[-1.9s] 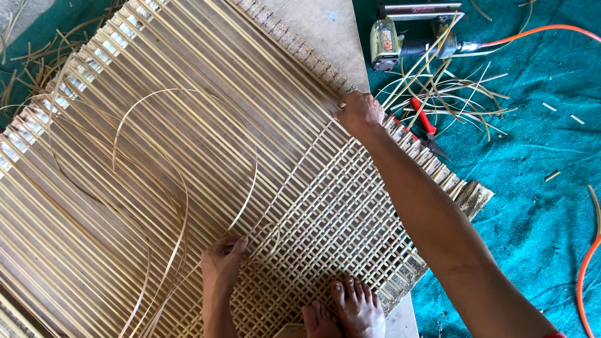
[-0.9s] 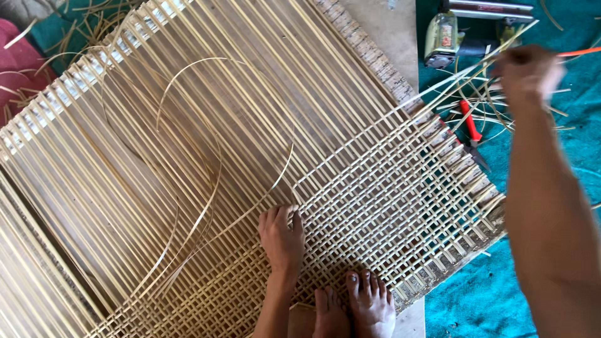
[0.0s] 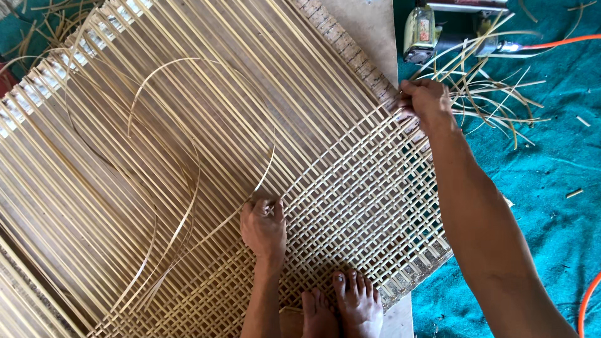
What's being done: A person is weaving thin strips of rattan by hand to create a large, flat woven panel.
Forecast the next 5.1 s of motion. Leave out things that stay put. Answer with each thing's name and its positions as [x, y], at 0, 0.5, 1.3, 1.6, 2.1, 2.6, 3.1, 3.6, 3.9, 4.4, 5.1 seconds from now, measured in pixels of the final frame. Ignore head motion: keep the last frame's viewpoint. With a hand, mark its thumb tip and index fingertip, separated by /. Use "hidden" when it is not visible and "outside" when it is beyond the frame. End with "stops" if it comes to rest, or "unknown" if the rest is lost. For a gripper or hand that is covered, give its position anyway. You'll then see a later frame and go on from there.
thin rattan strip: [338, 142] [343, 144] [345, 149] [323, 171] [317, 175] [310, 185] [316, 176] [310, 179] stops
left hand: [279, 206]/[274, 206] [319, 181]/[314, 165] [327, 184]/[328, 161] [300, 201]/[297, 184] [301, 211]/[301, 194] [298, 224]/[295, 201] [283, 237]/[262, 220] [261, 256]/[225, 246] [260, 258]/[225, 248] [244, 276]/[206, 268] [212, 301]/[176, 296]
right hand: [401, 81]/[403, 84] [377, 109]/[370, 99] [366, 140]/[356, 135] [339, 175]/[320, 167] [334, 185]/[314, 179] [323, 193]/[311, 188] [300, 215]/[283, 202] [284, 238]/[267, 220] [271, 251]/[259, 228] [272, 259]/[253, 234] [297, 295]/[278, 263]

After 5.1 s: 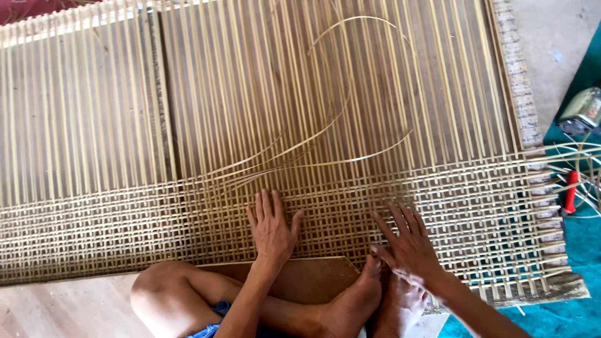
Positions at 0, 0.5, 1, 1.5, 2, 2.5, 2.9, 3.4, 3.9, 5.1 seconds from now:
thin rattan strip: hidden hidden hidden hidden hidden hidden [401, 280] [210, 210] [205, 189] [203, 195]
left hand: [300, 211]/[273, 190] [275, 209]/[250, 189] [222, 193]/[222, 189] [235, 196]/[236, 189] [281, 215]/[280, 213] [360, 308]/[365, 303] [185, 311]/[197, 302] [67, 279]/[28, 235] [220, 189]/[225, 185] [198, 203]/[203, 205]
right hand: [372, 249]/[373, 214] [378, 262]/[380, 240] [380, 262]/[381, 240] [380, 262]/[382, 241] [381, 264]/[383, 245] [452, 274]/[442, 265] outside [309, 145]/[309, 142] [263, 177]/[267, 176] [235, 176]/[244, 174]

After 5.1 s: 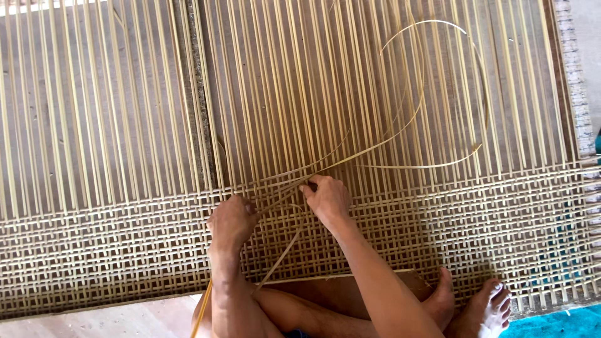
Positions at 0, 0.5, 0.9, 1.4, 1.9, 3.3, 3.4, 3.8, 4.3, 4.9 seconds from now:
thin rattan strip: [263, 209] [274, 205] [273, 206] [280, 196] [288, 192] [293, 189] [293, 189] [299, 188] [307, 183] [342, 170]
left hand: [255, 218]/[258, 219] [265, 217]/[265, 218] [263, 216]/[266, 216] [270, 211]/[273, 211] [273, 210]/[277, 208] [272, 201]/[275, 200] [270, 202]/[271, 200] [272, 201]/[274, 201] [275, 200]/[277, 199] [278, 198]/[283, 200]
right hand: [306, 189]/[310, 186] [319, 185]/[324, 182] [330, 183]/[334, 181] [347, 179]/[350, 178] [364, 173]/[366, 173] [397, 160]/[402, 159] [397, 161]/[403, 160] [410, 157]/[415, 157] [423, 156]/[426, 156] [442, 153]/[444, 155]

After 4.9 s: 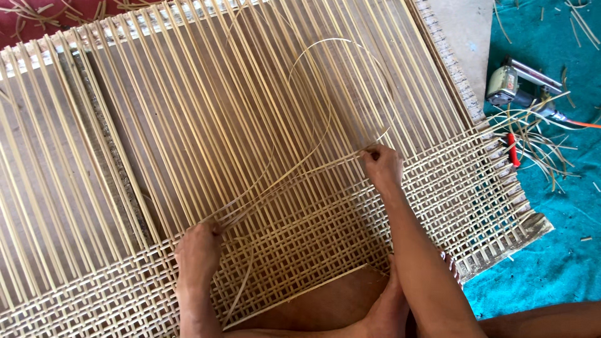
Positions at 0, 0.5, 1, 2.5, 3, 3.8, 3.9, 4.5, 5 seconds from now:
thin rattan strip: [272, 192] [298, 180] [377, 160] [365, 168] [365, 167] [371, 166] [371, 165] [372, 161] [380, 152]
left hand: [216, 237]/[222, 237] [220, 234]/[224, 235] [243, 228]/[237, 243] [220, 246]/[228, 233] [224, 250]/[231, 236] [279, 231]/[281, 215] [280, 232]/[281, 214] [297, 221]/[296, 207] [349, 202]/[347, 183]
right hand: [358, 152]/[361, 153] [377, 154]/[380, 152] [432, 229]/[434, 220] [293, 226]/[287, 213] [269, 234]/[255, 221] [320, 203]/[309, 196] [321, 203]/[309, 196] [343, 198]/[332, 195] [379, 178]/[359, 169]

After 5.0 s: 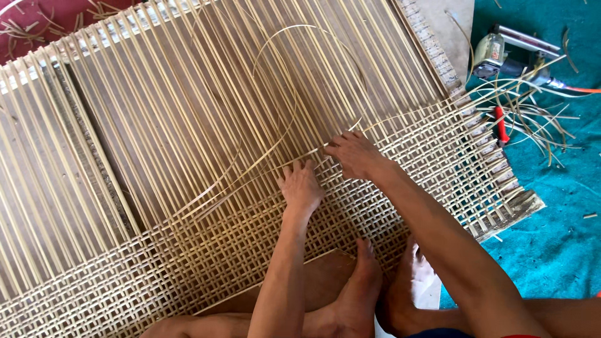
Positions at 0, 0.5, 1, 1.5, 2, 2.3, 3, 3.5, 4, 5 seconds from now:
thin rattan strip: [352, 136] [357, 149] [345, 158] stops
left hand: [315, 189]/[315, 170] [310, 189]/[315, 172] [250, 229]/[249, 218] [235, 232]/[235, 227] [244, 233]/[240, 225] [199, 254]/[197, 244] [177, 263]/[175, 246] [178, 260]/[175, 245] [178, 239]/[166, 225] [161, 263]/[156, 263]
right hand: [349, 163]/[329, 156] [346, 173]/[332, 159] [334, 175]/[331, 166] [328, 184]/[326, 173] [327, 186]/[327, 173] [352, 175]/[351, 167] [398, 174]/[399, 167] [397, 173]/[402, 164] stops

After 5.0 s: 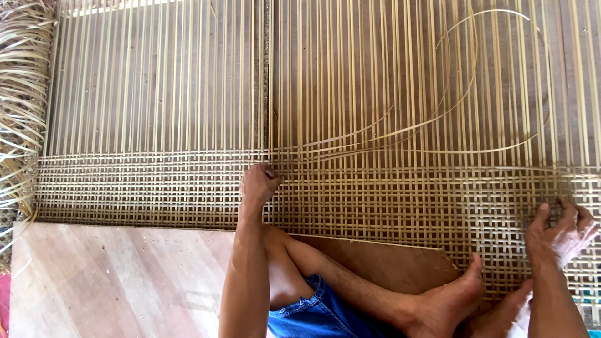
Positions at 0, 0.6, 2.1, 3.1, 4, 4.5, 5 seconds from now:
thin rattan strip: [488, 168] [488, 168] [488, 168] [488, 168] [496, 172] [506, 170] [546, 165]
left hand: [282, 178]/[277, 176] [285, 200]/[274, 200] [319, 208]/[298, 207] [367, 174]/[374, 182] [389, 159]/[380, 171] [402, 174]/[383, 179] [556, 172]/[559, 155]
right hand: [546, 207]/[561, 199] [547, 207]/[561, 200] [553, 208]/[569, 200] [511, 276]/[542, 267] outside [590, 162]/[584, 149] outside

